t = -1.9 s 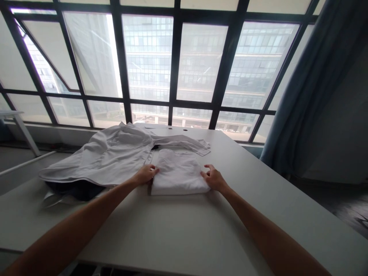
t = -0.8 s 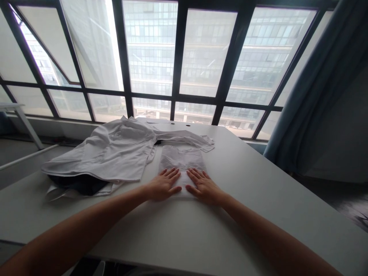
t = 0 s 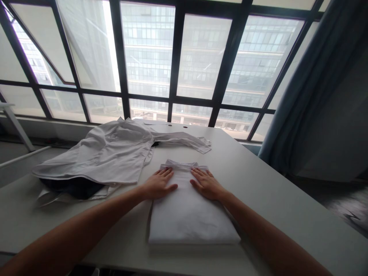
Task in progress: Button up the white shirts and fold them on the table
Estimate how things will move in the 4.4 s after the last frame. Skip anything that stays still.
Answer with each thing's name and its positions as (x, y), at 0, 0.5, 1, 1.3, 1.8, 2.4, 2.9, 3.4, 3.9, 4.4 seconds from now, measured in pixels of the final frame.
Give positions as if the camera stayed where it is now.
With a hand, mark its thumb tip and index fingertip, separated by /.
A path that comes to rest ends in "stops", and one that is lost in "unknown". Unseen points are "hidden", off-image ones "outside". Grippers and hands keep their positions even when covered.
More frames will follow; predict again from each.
folded white shirt: (189, 201) (188, 198) (187, 195) (180, 183) (180, 179) (187, 177) (200, 174) (237, 170) (261, 167) hidden
left hand: (177, 186)/(174, 172) (168, 176)/(169, 167) (169, 184)/(174, 174) (164, 172)/(163, 166) (160, 171)/(159, 164) (163, 172)/(163, 169) (165, 175)/(166, 170) (164, 176)/(165, 170) stops
right hand: (191, 180)/(190, 171) (197, 175)/(197, 168) (203, 172)/(205, 166) (191, 177)/(191, 167) (197, 178)/(197, 169) (196, 180)/(192, 174) (188, 189)/(184, 175) unknown

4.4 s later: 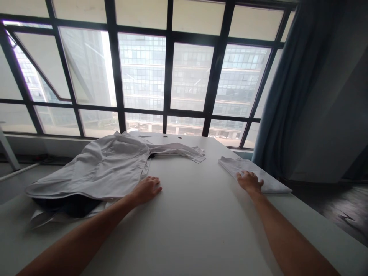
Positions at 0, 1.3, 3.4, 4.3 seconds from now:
white button-up shirt: (105, 167) (112, 174) (171, 182) (182, 192)
left hand: (160, 187)/(161, 183) (162, 176)/(159, 182) (159, 188)/(164, 175) (177, 179)/(179, 170)

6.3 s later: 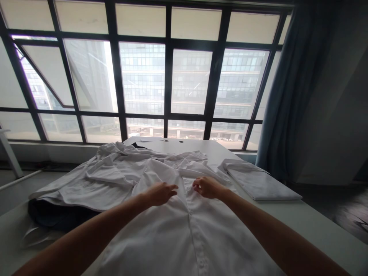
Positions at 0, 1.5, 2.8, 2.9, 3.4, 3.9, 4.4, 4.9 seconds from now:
left hand: (176, 194)/(178, 190) (183, 191)/(182, 193) (187, 191)/(181, 195) (186, 190)/(182, 194) (187, 190)/(181, 195) (189, 186)/(182, 195) (185, 187)/(182, 192) (186, 187)/(186, 191)
right hand: (195, 188)/(194, 188) (192, 195)/(194, 196) (189, 191)/(189, 194) (188, 191)/(189, 195) (188, 191)/(187, 192) (185, 191)/(185, 193) (184, 189)/(186, 193) (187, 189)/(189, 192)

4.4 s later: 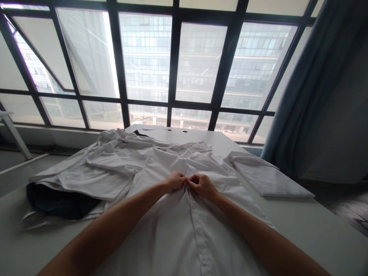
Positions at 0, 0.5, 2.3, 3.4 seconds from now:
white button-up shirt: (190, 205) (190, 205) (187, 198) (187, 199)
left hand: (189, 179)/(185, 184) (190, 179)/(189, 183) (188, 169)/(184, 175) (189, 169)/(183, 175)
right hand: (187, 181)/(189, 184) (191, 181)/(192, 185) (186, 171)/(187, 174) (185, 173)/(185, 174)

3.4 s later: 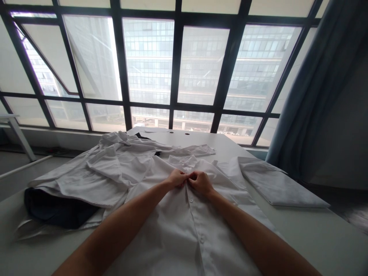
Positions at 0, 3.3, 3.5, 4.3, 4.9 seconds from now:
white button-up shirt: (190, 207) (180, 195) (181, 198) (186, 210) (182, 208)
left hand: (192, 174)/(186, 181) (103, 148)/(104, 148) (111, 129)/(110, 127) (165, 193)/(167, 184) (151, 183)/(152, 176)
right hand: (188, 179)/(187, 179) (217, 184)/(214, 178) (217, 184)/(215, 179) (232, 170)/(216, 188) (235, 203)/(230, 198)

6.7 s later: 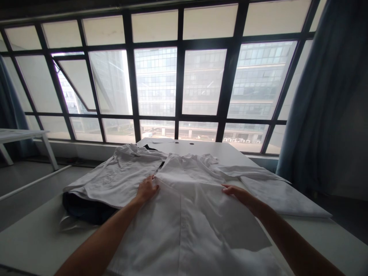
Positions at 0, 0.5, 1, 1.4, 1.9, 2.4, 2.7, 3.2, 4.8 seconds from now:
white button-up shirt: (184, 210) (184, 207) (184, 208) (185, 207) (189, 199) (178, 191) (176, 196) (178, 202) (179, 196)
left hand: (157, 186)/(155, 176) (156, 186)/(155, 176) (157, 184)/(158, 174) (159, 181)/(158, 174) (159, 175)/(160, 171) (150, 174)/(155, 166) (149, 165)/(151, 161) (149, 179)/(146, 177) (168, 169)/(170, 167)

